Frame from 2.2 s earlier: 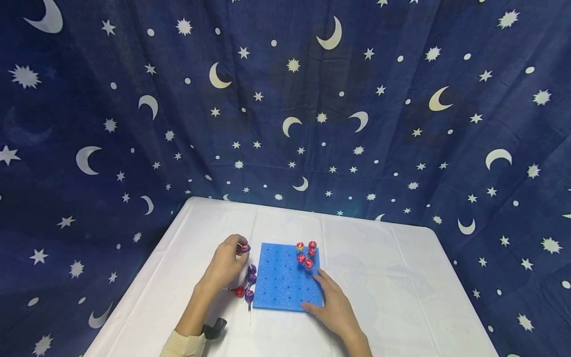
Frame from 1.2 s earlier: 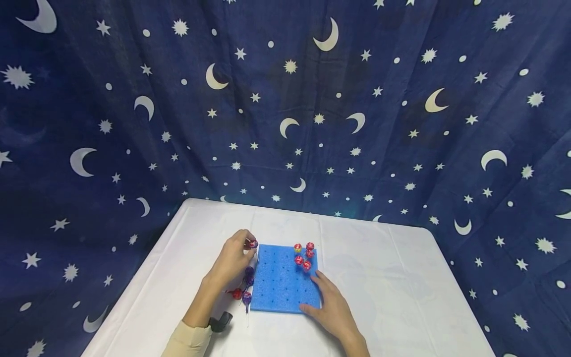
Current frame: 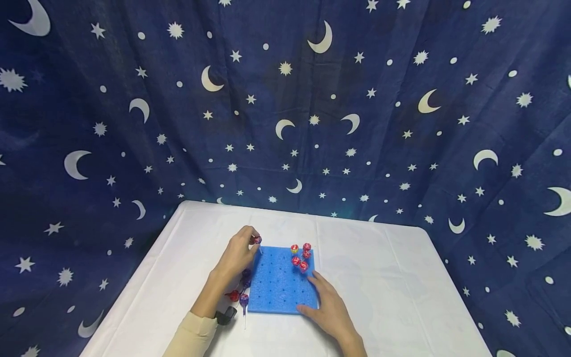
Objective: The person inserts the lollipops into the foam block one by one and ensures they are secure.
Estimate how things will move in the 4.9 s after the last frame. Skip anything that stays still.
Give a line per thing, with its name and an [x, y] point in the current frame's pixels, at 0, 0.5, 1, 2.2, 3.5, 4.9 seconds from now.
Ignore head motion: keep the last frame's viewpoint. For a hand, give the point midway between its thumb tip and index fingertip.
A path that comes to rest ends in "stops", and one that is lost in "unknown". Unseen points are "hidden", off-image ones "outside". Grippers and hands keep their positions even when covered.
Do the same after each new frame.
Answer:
purple lollipop: [247, 273] [247, 273] hidden hidden [247, 273] [249, 259]
left hand: [259, 242] [261, 242] [264, 245] [265, 246] [250, 275] [252, 261]

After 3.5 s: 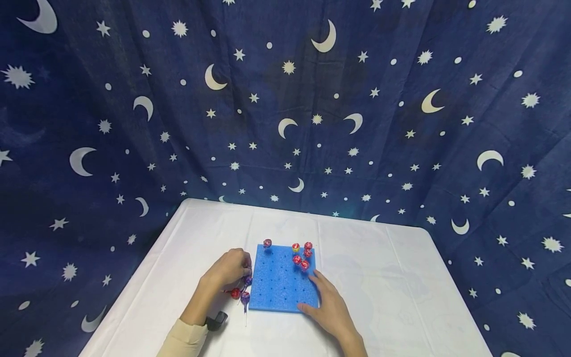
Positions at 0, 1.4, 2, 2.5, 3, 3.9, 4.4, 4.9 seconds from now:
purple lollipop: [248, 271] [251, 258] [256, 252] [261, 250] [268, 248] [272, 245] stops
left hand: [251, 273] [253, 259] [259, 255] [265, 254] [273, 251] [276, 248] stops

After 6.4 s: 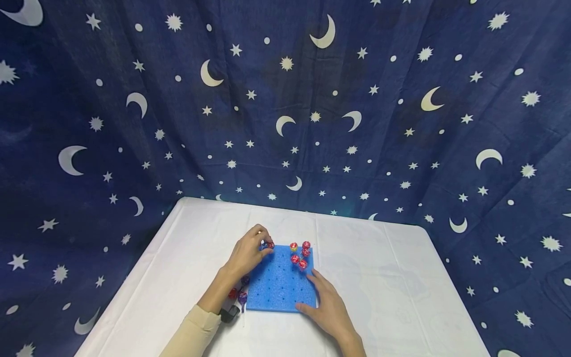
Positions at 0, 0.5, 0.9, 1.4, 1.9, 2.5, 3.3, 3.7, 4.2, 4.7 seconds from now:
left hand: [273, 249] [272, 249] [272, 249] [271, 249] [263, 252] [253, 280] [247, 284] [248, 280] [247, 281] [248, 273]

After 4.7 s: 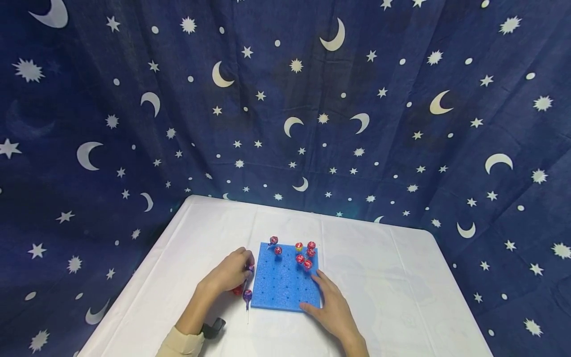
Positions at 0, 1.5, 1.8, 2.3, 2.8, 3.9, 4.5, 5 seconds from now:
purple lollipop: [251, 268] [259, 250] [262, 250] [264, 250] [266, 253] stops
left hand: [253, 271] [262, 252] [265, 252] [268, 252] [269, 255] [269, 256] [256, 268] [245, 289]

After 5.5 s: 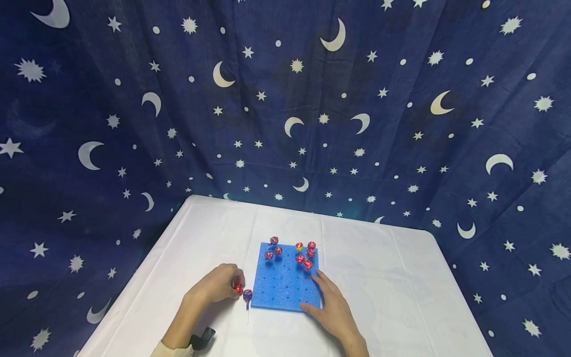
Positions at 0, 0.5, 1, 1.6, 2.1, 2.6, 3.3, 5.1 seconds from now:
red lollipop: [238, 290] [238, 288] [239, 284] [246, 275] [253, 266] [263, 257] [270, 254] [275, 251]
left hand: [240, 295] [241, 294] [242, 290] [248, 280] [256, 270] [266, 261] [273, 257] [279, 255]

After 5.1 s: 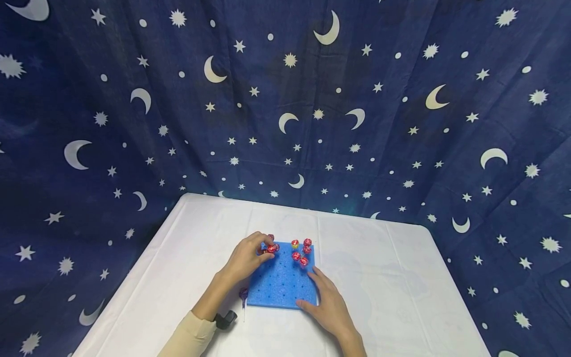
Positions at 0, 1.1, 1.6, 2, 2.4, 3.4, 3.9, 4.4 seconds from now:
left hand: [275, 252] [274, 255] [275, 255] [275, 255] [269, 252] [249, 295] stops

